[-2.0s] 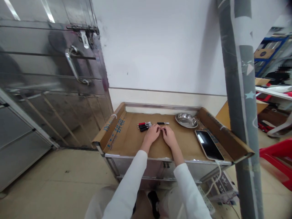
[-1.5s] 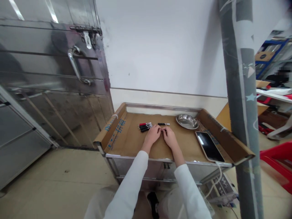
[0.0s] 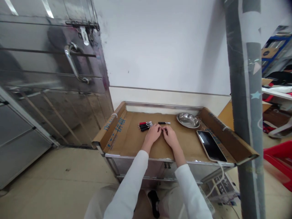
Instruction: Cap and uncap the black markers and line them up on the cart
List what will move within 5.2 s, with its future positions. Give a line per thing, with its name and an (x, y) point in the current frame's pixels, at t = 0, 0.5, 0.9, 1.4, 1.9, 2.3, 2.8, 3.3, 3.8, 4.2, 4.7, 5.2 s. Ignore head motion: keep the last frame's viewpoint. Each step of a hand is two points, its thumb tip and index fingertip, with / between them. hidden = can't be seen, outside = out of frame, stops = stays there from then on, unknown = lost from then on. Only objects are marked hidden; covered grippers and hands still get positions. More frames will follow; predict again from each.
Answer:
black marker: (164, 123) (164, 123) (164, 123) (164, 123) (164, 123) (165, 123) (163, 130) (162, 128) (154, 125) (149, 127) (148, 131) (147, 132)
left hand: (159, 129)/(161, 130) (159, 129)/(162, 130) (159, 128)/(162, 129) (160, 126)/(163, 126) (159, 126)/(162, 124) (162, 127)/(163, 122) (164, 131)/(164, 131) (163, 129)/(164, 128) (155, 128)/(155, 126) (150, 130)/(150, 127) (157, 133)/(159, 132) (157, 133)/(160, 134)
right hand: (164, 130)/(162, 130) (164, 130)/(161, 130) (164, 130)/(161, 130) (163, 129)/(161, 128) (163, 130)/(160, 129) (169, 127)/(165, 127) (173, 127)/(170, 127) (172, 127)/(169, 128) (165, 131)/(166, 125) (166, 131)/(165, 128) stops

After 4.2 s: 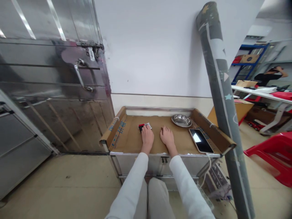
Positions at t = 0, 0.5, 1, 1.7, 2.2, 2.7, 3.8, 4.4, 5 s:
black marker: (147, 128) (146, 131) (146, 132) (151, 131) (158, 129) (158, 125) (158, 127) stops
left hand: (148, 130)/(148, 128) (154, 133)/(156, 132) (155, 133)/(157, 133) (153, 133)/(154, 131) (159, 130)/(161, 129) (156, 125)/(156, 123) (157, 127)/(158, 127) (155, 128)/(158, 126) (159, 133)/(161, 130)

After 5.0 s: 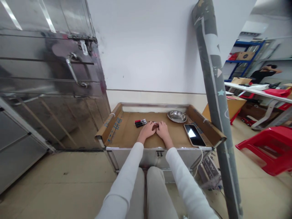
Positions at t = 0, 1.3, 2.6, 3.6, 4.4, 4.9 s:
black marker: (140, 125) (140, 125) (151, 123) (152, 123) (153, 122) (154, 122)
left hand: (155, 129)/(156, 126) (151, 126)/(152, 125) (151, 125)/(152, 124) (148, 122)/(149, 121) (151, 126)/(152, 126) (150, 126)/(153, 125)

